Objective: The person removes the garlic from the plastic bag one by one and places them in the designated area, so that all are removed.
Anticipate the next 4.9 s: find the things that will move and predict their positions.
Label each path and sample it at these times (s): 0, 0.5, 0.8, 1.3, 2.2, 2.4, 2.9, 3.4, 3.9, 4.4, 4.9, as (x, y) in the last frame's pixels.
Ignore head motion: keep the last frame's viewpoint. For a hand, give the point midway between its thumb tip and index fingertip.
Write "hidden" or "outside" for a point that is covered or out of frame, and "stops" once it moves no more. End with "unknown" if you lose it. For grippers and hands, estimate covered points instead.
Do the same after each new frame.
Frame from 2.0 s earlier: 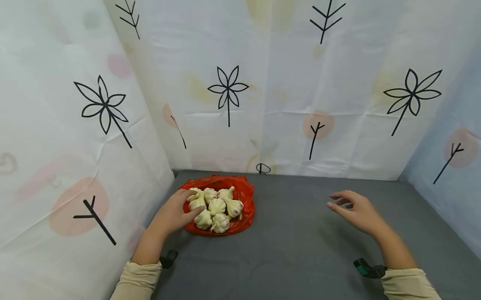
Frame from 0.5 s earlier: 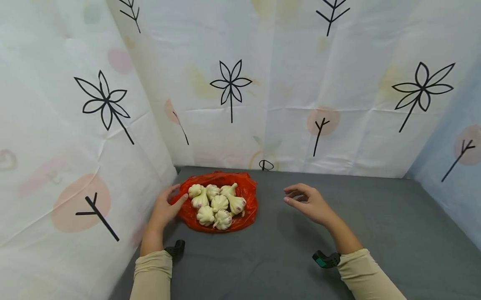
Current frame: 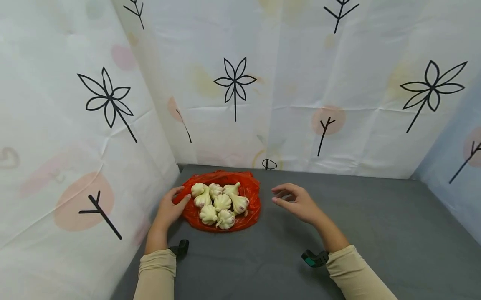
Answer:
white garlic bulb: (240, 203) (240, 203) (240, 203) (240, 203) (239, 204) (240, 204) (242, 199) (260, 196) (284, 191) (314, 191) (332, 191)
right hand: (273, 197) (259, 196) (251, 198) (241, 202) (237, 204) (238, 204) (242, 201) (261, 196) (286, 193) (316, 192) (335, 193)

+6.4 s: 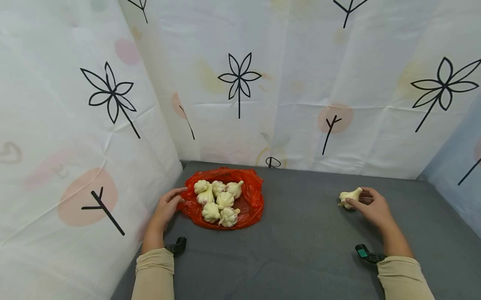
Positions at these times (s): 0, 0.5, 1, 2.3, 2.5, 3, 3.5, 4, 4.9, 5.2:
right hand: (354, 194) (360, 190) (357, 184) (266, 193) (256, 199) (234, 213) (227, 218) (227, 219) (230, 217) (232, 215)

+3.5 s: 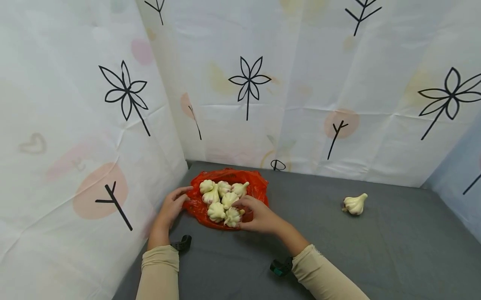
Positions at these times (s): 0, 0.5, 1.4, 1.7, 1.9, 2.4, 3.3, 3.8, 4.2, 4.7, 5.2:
white garlic bulb: (233, 217) (233, 217) (234, 216) (236, 215) (237, 213) (248, 205) (281, 196) (299, 193) (308, 192) (317, 193) (321, 196)
right hand: (233, 218) (233, 219) (235, 216) (238, 215) (240, 213) (252, 206) (285, 198) (302, 194) (310, 193) (319, 193) (321, 196)

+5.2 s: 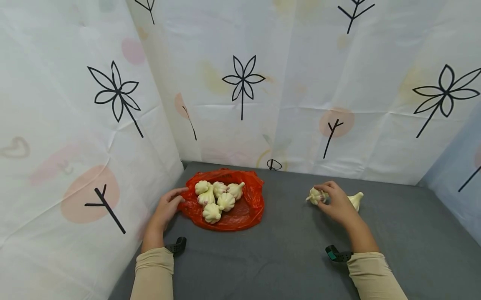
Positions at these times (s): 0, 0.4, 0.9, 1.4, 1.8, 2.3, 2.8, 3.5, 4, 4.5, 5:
right hand: (316, 196) (317, 197) (317, 196) (316, 195) (318, 196) (321, 196) (317, 195) (293, 192) (270, 197) (249, 201) (233, 203)

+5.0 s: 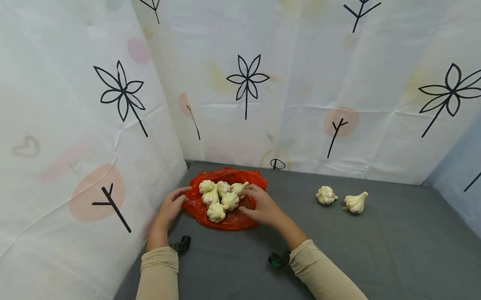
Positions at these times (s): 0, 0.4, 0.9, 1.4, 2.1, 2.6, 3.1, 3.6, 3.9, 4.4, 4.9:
white garlic bulb: (230, 201) (230, 201) (230, 201) (230, 201) (231, 200) (231, 200) (242, 195) (276, 182) (296, 180) (305, 187) (307, 190)
right hand: (237, 203) (230, 203) (228, 206) (229, 206) (230, 207) (232, 205) (244, 200) (279, 186) (298, 184) (308, 188) (309, 190)

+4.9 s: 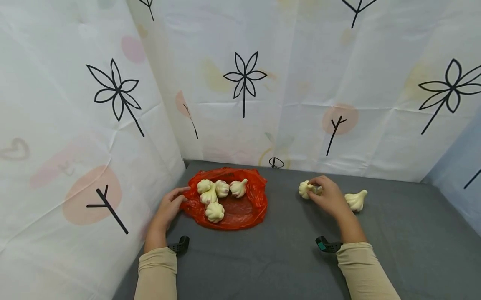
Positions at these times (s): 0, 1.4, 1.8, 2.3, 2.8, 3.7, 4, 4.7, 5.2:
right hand: (308, 189) (301, 194) (300, 194) (300, 194) (299, 193) (296, 195) (292, 192) (259, 199) (232, 209)

